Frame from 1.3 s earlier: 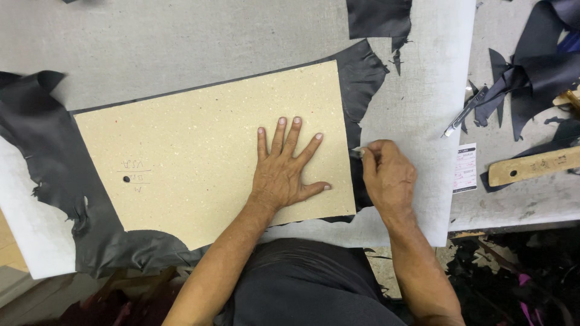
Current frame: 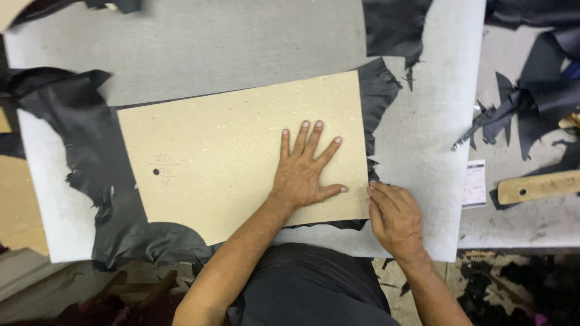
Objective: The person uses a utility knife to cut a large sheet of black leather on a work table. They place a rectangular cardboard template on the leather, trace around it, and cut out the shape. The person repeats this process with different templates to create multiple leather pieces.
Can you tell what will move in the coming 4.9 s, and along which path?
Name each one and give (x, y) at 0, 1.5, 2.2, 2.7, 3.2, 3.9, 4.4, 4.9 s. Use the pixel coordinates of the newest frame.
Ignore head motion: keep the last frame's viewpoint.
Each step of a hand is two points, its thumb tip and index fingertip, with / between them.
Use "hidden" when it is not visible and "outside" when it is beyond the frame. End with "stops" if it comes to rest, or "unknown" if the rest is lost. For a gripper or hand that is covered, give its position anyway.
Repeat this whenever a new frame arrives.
large cardboard template: (246, 156) (217, 166) (192, 155) (209, 154) (202, 163) (244, 165) (252, 159) (261, 153)
large black leather sheet: (104, 163) (103, 176) (76, 159) (92, 162) (94, 169) (103, 174) stops
left hand: (348, 192)/(338, 139) (149, 179)/(125, 183) (121, 192)/(101, 178) (119, 192)/(108, 181) (176, 219)/(162, 196) (177, 217)/(161, 194) (175, 214)/(159, 193) (177, 212)/(156, 191)
right hand: (371, 200)/(372, 188) (209, 183)/(203, 160) (198, 188)/(201, 155) (201, 190)/(206, 156) (193, 181)/(185, 156) (367, 213)/(375, 198) (361, 210)/(369, 193) (369, 201)/(378, 188)

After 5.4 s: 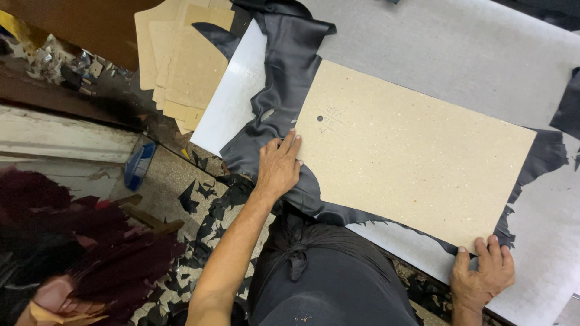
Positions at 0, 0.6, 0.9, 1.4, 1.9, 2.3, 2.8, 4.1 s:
large cardboard template: (412, 149) (400, 154) (382, 148) (396, 148) stops
metal utility knife: outside outside outside outside outside outside outside (322, 105)
left hand: (299, 164)/(297, 137) (310, 172)/(294, 141) (309, 171)/(295, 133) (467, 234)/(465, 180) (463, 244)/(465, 184) (464, 233)/(476, 184) (454, 198)/(457, 159) (374, 147)/(366, 121)
right hand: (463, 254)/(477, 249) (475, 263)/(491, 253) (506, 277)/(518, 269) (474, 255)/(474, 263) (464, 265)/(461, 272) outside outside (324, 146)/(309, 143)

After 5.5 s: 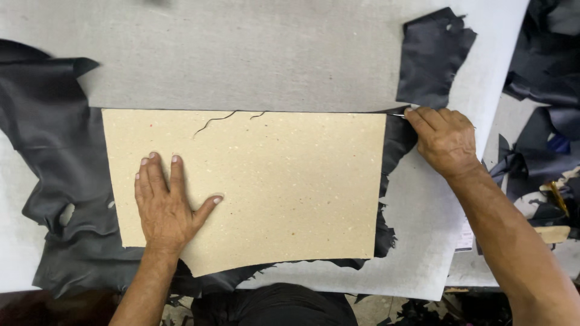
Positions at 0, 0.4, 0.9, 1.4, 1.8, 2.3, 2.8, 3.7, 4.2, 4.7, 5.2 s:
metal utility knife: (406, 116) (405, 129) (388, 122) (398, 262) (330, 269) (230, 278) (214, 272) (364, 272) (230, 254) (145, 243) (200, 264)
left hand: (221, 197)/(175, 158) (219, 193)/(172, 153) (222, 191)/(175, 150) (227, 188)/(181, 146) (224, 185)/(189, 149) (211, 250)/(220, 209) (213, 233)/(239, 199) (198, 254)/(227, 205) (135, 199)/(151, 174) (167, 177)/(181, 155) (166, 204)/(180, 159)
right hand: (422, 119)/(409, 111) (403, 134)/(404, 124) (387, 133)/(390, 131) (399, 265)/(400, 260) outside (245, 276)/(238, 268) (238, 277)/(226, 263) (380, 279)/(368, 267) (245, 246)/(240, 237) (169, 233)/(161, 227) (220, 259)/(220, 249)

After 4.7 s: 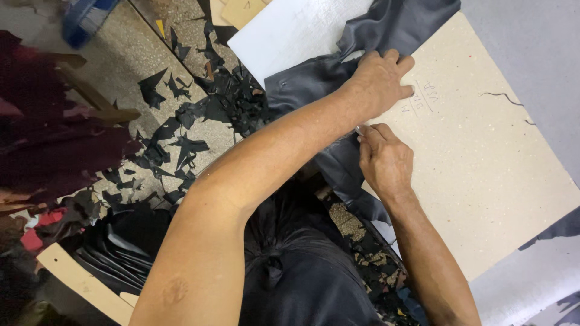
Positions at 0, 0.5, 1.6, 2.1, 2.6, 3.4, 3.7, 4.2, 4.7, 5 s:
large cardboard template: (471, 149) (471, 149) (447, 168) outside outside stops
metal utility knife: (360, 132) (367, 184) (414, 233) (460, 262) (465, 285) (422, 185) (455, 187) (424, 80) outside (506, 237)
cut black leather panel: hidden hidden hidden (406, 155) (398, 161) (419, 127) (407, 123) (382, 98) outside outside
tapered black leather offcut: (557, 228) (557, 228) (557, 228) (557, 228) (557, 228) (557, 228) (557, 228) (557, 228) (557, 228) (543, 226)
left hand: (384, 97)/(406, 91) (361, 114)/(411, 94) (423, 55)/(411, 26) outside (366, 110)/(391, 87) (367, 87)/(389, 70) (361, 87)/(382, 72) (366, 89)/(385, 71) (351, 94)/(370, 76) (342, 90)/(361, 72)
right hand: (364, 140)/(361, 130) (369, 191)/(372, 184) (416, 238)/(431, 229) (446, 256)/(454, 270) (453, 274)/(457, 282) (419, 186)/(430, 172) (444, 178)/(462, 182) (430, 75)/(436, 71) outside (503, 231)/(503, 243)

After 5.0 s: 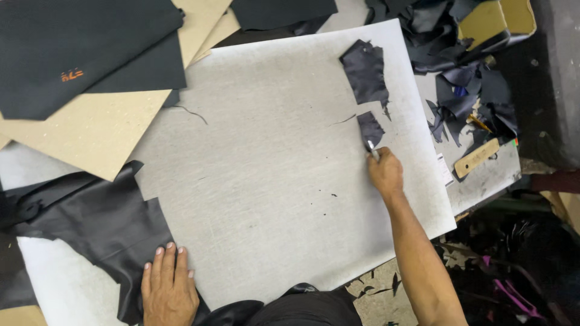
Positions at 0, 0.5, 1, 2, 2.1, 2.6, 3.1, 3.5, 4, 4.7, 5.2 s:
metal utility knife: (373, 151) (369, 165) (381, 144) (370, 125) (380, 169) (288, 246) (180, 232) (67, 190) (451, 138) (368, 245) (382, 239)
large black leather sheet: (113, 231) (113, 231) (113, 231) (144, 247) (150, 253) (160, 260) (186, 262) (162, 285) (254, 273) (195, 274) (208, 272)
broad black leather scrap: (365, 72) (365, 72) (378, 127) hidden hidden hidden hidden hidden hidden hidden hidden
left hand: (191, 272)/(182, 250) (173, 285)/(156, 274) outside/(171, 323) outside outside outside outside outside outside (246, 267)/(247, 248) (287, 257)/(282, 258)
right hand: (367, 153)/(378, 153) (377, 173)/(378, 170) (373, 151)/(381, 159) (364, 137)/(377, 134) (374, 185)/(378, 176) (293, 256)/(289, 245) (175, 246)/(165, 229) (69, 201)/(80, 188) (413, 139)/(414, 131) (374, 249)/(367, 237) (378, 243)/(372, 242)

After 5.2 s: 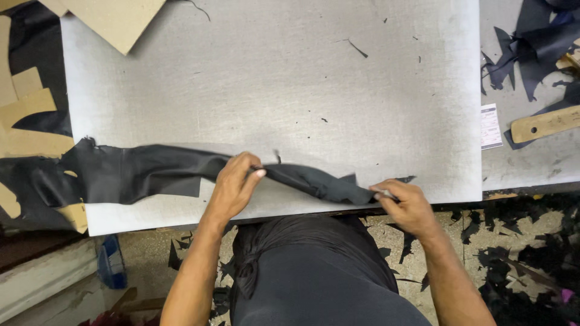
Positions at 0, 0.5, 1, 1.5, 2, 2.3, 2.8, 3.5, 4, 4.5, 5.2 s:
metal utility knife: (384, 193) (404, 147) (393, 147) (534, 127) (443, 144) (371, 133) (351, 139) (381, 136) (370, 147) (330, 194) (292, 171)
large black leather sheet: (199, 168) (205, 179) (215, 182) (220, 183) stops
narrow cardboard strip template: (546, 124) (546, 124) (546, 124) (574, 119) (386, 114) (321, 146) stops
left hand: (261, 170)/(257, 170) (269, 153)/(256, 138) (312, 183)/(303, 144) (369, 207)/(378, 170) (331, 210)/(331, 196) (337, 189)/(323, 149) (342, 199)/(324, 158) (346, 189)/(337, 153) (349, 170)/(359, 138) (328, 145)/(347, 148) (328, 150)/(349, 149)
right hand: (378, 195)/(371, 192) (388, 148)/(399, 137) (387, 149)/(397, 137) (507, 129)/(553, 131) (429, 138)/(428, 135) (356, 140)/(369, 130) (357, 143)/(354, 136) (393, 139)/(382, 132) (371, 155)/(373, 149) (326, 199)/(330, 194) (284, 169)/(290, 166)

